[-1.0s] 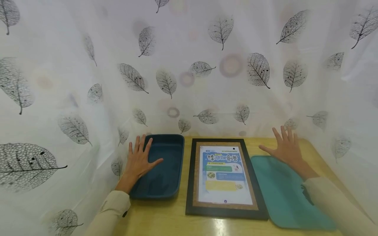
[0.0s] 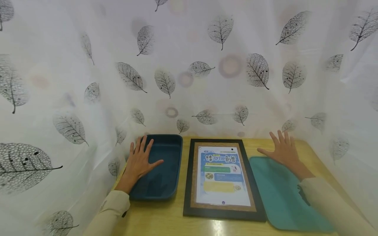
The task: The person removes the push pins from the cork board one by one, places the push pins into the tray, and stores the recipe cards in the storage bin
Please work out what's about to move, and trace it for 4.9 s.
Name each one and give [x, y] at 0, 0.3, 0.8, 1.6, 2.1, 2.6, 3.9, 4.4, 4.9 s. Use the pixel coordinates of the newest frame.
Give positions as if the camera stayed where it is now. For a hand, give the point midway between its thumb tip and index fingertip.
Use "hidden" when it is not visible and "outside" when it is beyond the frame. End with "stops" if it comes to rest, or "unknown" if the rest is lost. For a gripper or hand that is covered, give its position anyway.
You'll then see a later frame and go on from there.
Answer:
left hand: [157, 151] [158, 152] [162, 151] [172, 151] unknown
right hand: [265, 142] [264, 142] [260, 141] [254, 141] [250, 139] [246, 139] [236, 140] [234, 141] [229, 142]

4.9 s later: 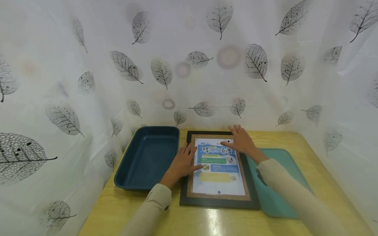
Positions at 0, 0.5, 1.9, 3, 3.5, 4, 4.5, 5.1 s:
left hand: [199, 157] [201, 160] [202, 164] stops
right hand: [226, 135] [223, 137] [214, 141] [206, 142] [202, 143] [200, 142] [198, 140] [197, 140]

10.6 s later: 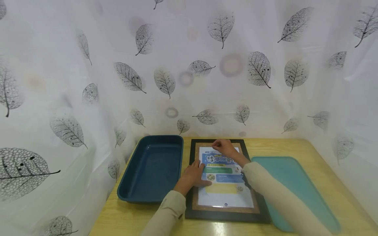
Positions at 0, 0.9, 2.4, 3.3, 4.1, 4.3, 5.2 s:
small pale push pin: [213, 146] [229, 147] [251, 154] [253, 158] [252, 159] [252, 159] hidden
right hand: [212, 147] [229, 147] [251, 154] [254, 159] [255, 158] [253, 156] [239, 153]

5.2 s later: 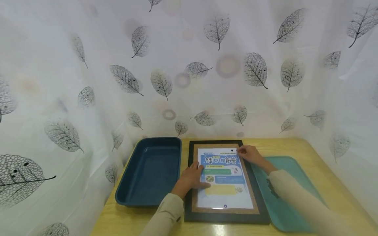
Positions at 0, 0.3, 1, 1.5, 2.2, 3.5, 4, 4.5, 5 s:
black push pin: [232, 151] [232, 151] [232, 150] [232, 151] [232, 150] [233, 151] [237, 152] [242, 155] [246, 157]
right hand: [237, 153] [235, 153] [232, 151] [232, 151] [232, 152] [234, 153] [237, 153] [242, 156] [246, 159]

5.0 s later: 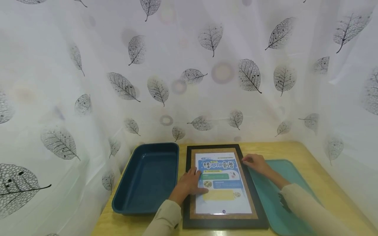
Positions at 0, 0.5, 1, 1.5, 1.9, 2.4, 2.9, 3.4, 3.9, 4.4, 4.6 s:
black push pin: [243, 161] [247, 164] [250, 165] [251, 166] [251, 166] [251, 167] hidden hidden hidden [251, 167] [251, 167]
right hand: [243, 162] [248, 165] [250, 168] [251, 169] [250, 168] [251, 167] [249, 168] [241, 172] [236, 177] [231, 181] [229, 183]

